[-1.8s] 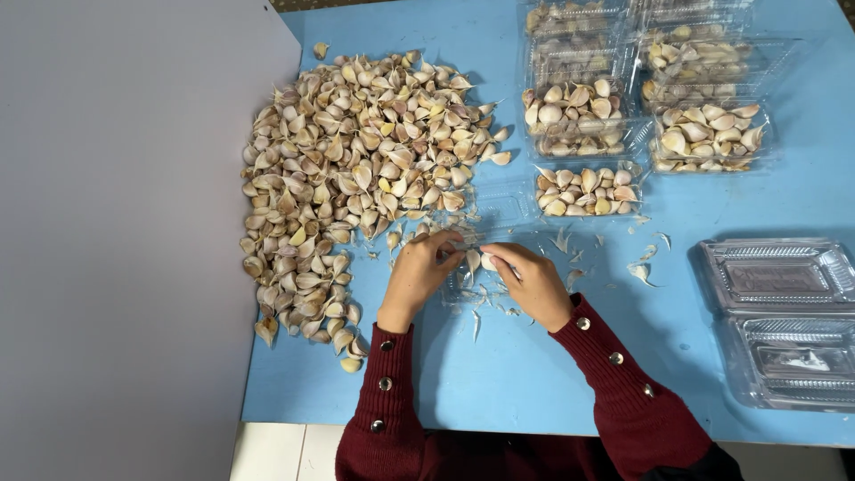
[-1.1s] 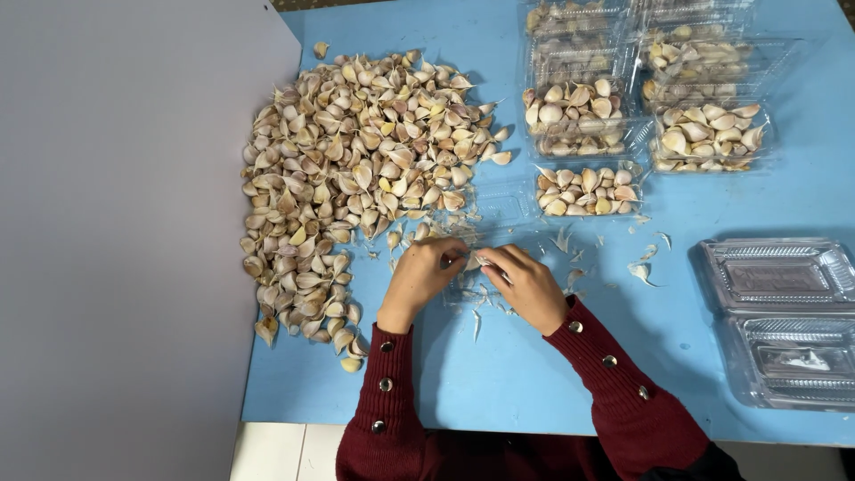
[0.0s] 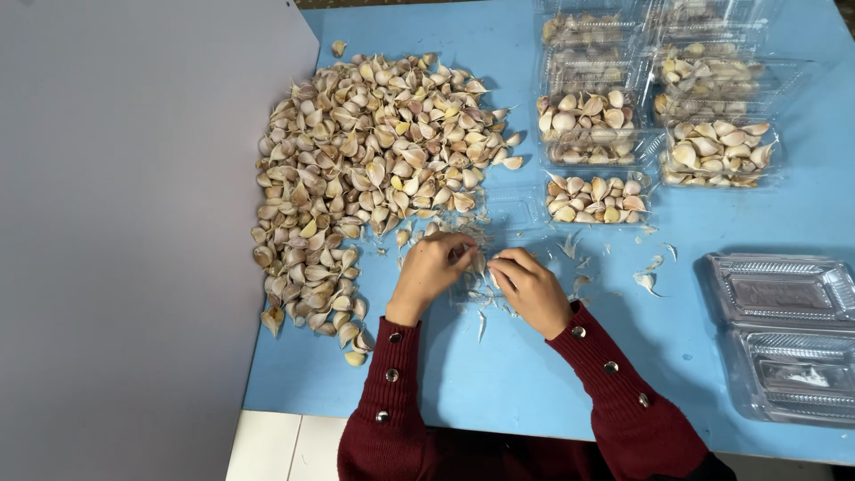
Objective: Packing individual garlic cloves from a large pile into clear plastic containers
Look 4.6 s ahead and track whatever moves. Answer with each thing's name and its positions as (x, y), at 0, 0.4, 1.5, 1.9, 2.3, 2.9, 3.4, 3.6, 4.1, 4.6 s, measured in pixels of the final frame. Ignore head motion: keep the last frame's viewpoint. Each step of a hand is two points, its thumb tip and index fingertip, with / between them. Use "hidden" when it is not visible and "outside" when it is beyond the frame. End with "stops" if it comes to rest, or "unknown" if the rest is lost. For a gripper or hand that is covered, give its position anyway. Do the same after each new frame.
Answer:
white garlic clove: (496, 277) (500, 259) stops
large pointed pinkish garlic clove: hidden hidden hidden (481, 208) (519, 205) (524, 234) (516, 240) (517, 239) (522, 235) (513, 241)
left hand: (474, 254)/(475, 247) (429, 227)/(433, 207) (457, 213)/(458, 197) (451, 210)/(451, 195) (470, 223)/(459, 208) (475, 247)/(469, 236) (475, 244)/(478, 232) (480, 245)/(480, 236) (476, 234)/(483, 224) (487, 264)/(491, 251)
right hand: (493, 268)/(490, 265) (500, 244)/(493, 235) (476, 226)/(466, 205) (480, 219)/(476, 203) (517, 210)/(516, 192) (519, 240)/(520, 219) (510, 247)/(509, 227) (511, 247)/(511, 227) (516, 243)/(518, 220) (507, 251)/(511, 227)

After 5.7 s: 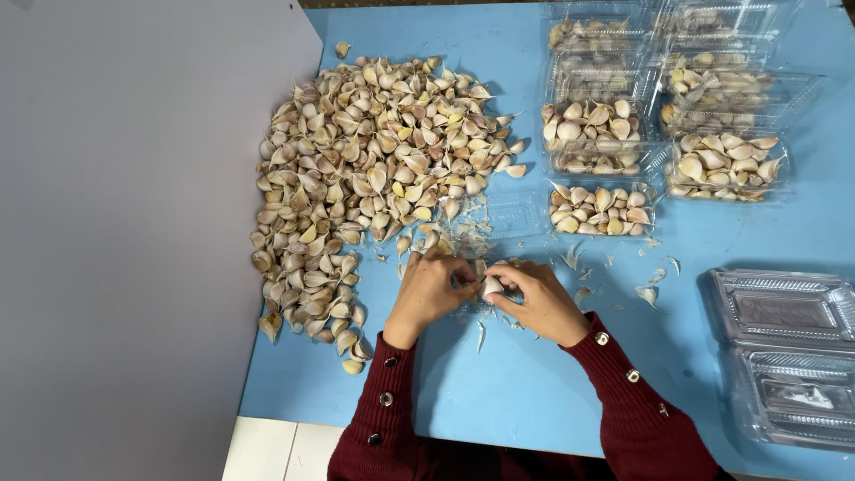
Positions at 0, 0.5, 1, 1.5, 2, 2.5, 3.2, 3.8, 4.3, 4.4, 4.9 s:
left hand: (482, 287)/(470, 286) (478, 292)/(472, 283) (474, 288)/(474, 275) (475, 286)/(475, 274) (469, 280)/(473, 269) (461, 264)/(466, 256) (454, 220)/(449, 200) (467, 216)/(459, 202) (465, 221)/(458, 214) stops
right hand: (494, 296)/(488, 275) (490, 296)/(487, 281) (488, 296)/(486, 284) (491, 291)/(485, 283) (527, 260)/(514, 255) (531, 261)/(515, 255) (489, 215)/(484, 200) (473, 202)/(466, 188) (474, 193)/(484, 192) (476, 190)/(486, 189) (479, 193)/(484, 180)

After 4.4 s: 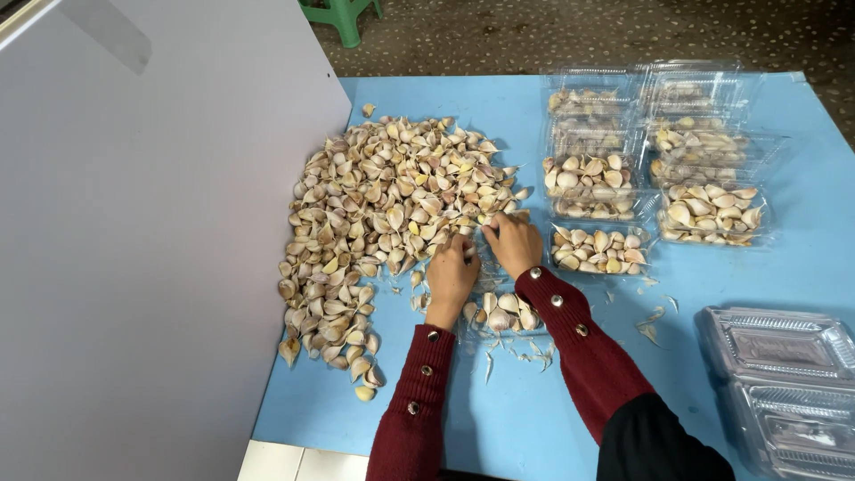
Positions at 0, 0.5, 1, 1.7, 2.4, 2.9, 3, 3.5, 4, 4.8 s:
plump white garlic clove: hidden (494, 218) (541, 250) (550, 293) (543, 303) (526, 314) (524, 314) (514, 319) (509, 325) (507, 332)
pale garlic clove: hidden hidden (464, 249) (478, 292) (477, 298) (471, 298) (471, 298) (473, 299) (471, 300) hidden
left hand: (474, 258)/(467, 252) (474, 255)/(466, 248) (482, 253)/(471, 238) (485, 304)/(478, 286) (485, 309)/(479, 292) (478, 306)/(471, 289) (479, 305)/(471, 288) (482, 305)/(475, 288) stops
right hand: (484, 230)/(494, 230) (487, 232)/(492, 221) (534, 258)/(542, 245) (545, 301)/(545, 285) (541, 315)/(541, 299) (524, 322)/(523, 310) (522, 322)/(518, 310) (514, 327)/(509, 316) (510, 333)/(504, 322) (509, 331)/(506, 331)

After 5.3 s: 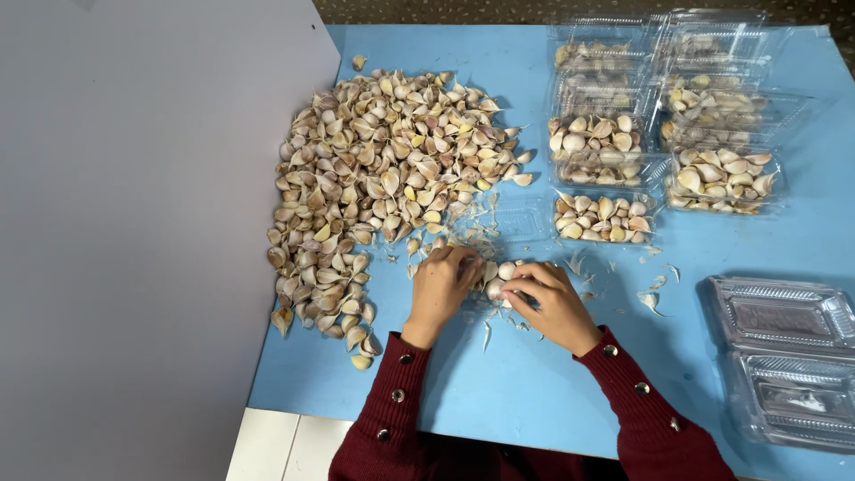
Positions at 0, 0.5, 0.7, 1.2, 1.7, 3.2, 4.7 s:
small cream garlic clove: hidden hidden hidden hidden (432, 225) (544, 273) (543, 287)
small tan garlic clove: hidden hidden hidden hidden (414, 234) (482, 278) (483, 286)
left hand: (479, 263)/(473, 258) (424, 252)/(416, 235) (419, 249)/(418, 239) (423, 250)/(419, 235) (415, 237)/(414, 224) (493, 289)/(487, 273) (495, 295)/(497, 288)
right hand: (508, 292)/(506, 292) (446, 244)/(439, 226) (440, 239)/(433, 220) (436, 241)/(427, 230) (429, 231)/(424, 218) (545, 281)/(543, 267) (546, 289)/(539, 285)

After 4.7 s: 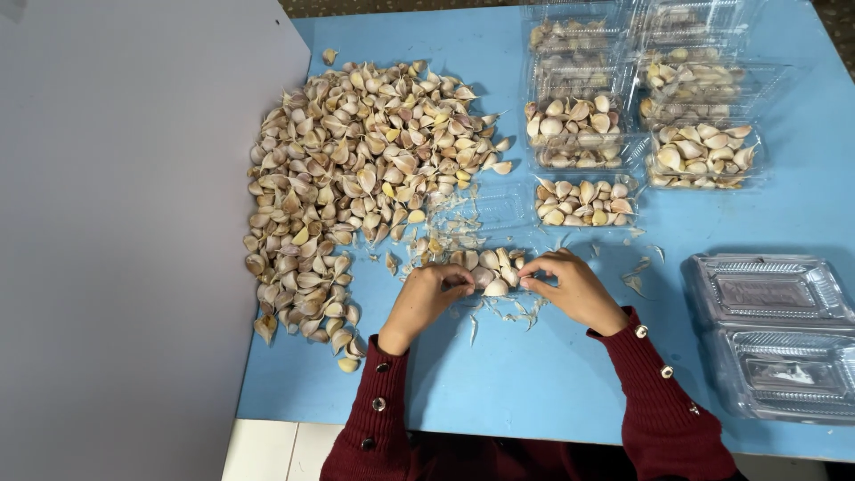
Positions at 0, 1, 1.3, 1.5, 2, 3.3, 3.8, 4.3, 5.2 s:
left hand: (475, 292)/(476, 284) (472, 286)/(466, 268) (474, 286)/(470, 277) (471, 289)/(472, 281) (468, 285)/(468, 280) (407, 250)/(406, 235) (416, 258)/(409, 240) (405, 258)/(401, 249) (400, 250)/(394, 241)
right hand: (527, 282)/(520, 278) (527, 277)/(519, 275) (526, 274)/(519, 272) (525, 276)/(517, 273) (528, 275)/(517, 273) (427, 258)/(420, 246) (429, 255)/(414, 242) (414, 244)/(414, 238) (407, 243)/(411, 247)

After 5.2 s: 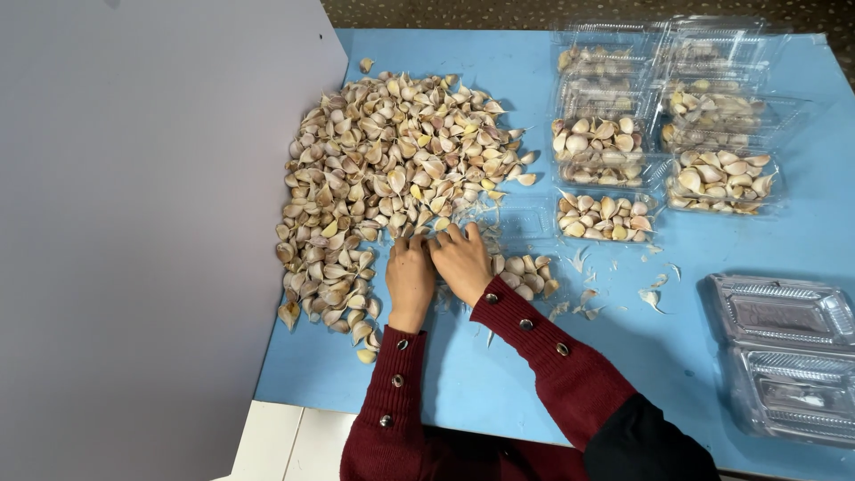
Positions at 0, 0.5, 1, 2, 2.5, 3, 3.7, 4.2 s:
small white garlic clove: hidden (441, 226) (499, 237) hidden hidden (536, 240) (535, 261) (519, 271)
left hand: (425, 251)/(420, 242) (410, 231)/(414, 222) (455, 242)/(460, 232) (426, 242)/(430, 233) (420, 235)/(424, 224) (471, 250)/(470, 244) (486, 266)/(490, 260) (498, 279)/(502, 271)
right hand: (434, 244)/(437, 248) (446, 236)/(447, 227) (503, 251)/(501, 239) (446, 300)/(451, 294) (447, 279)/(435, 269) (529, 245)/(522, 230) (528, 268)/(523, 254) (514, 279)/(506, 266)

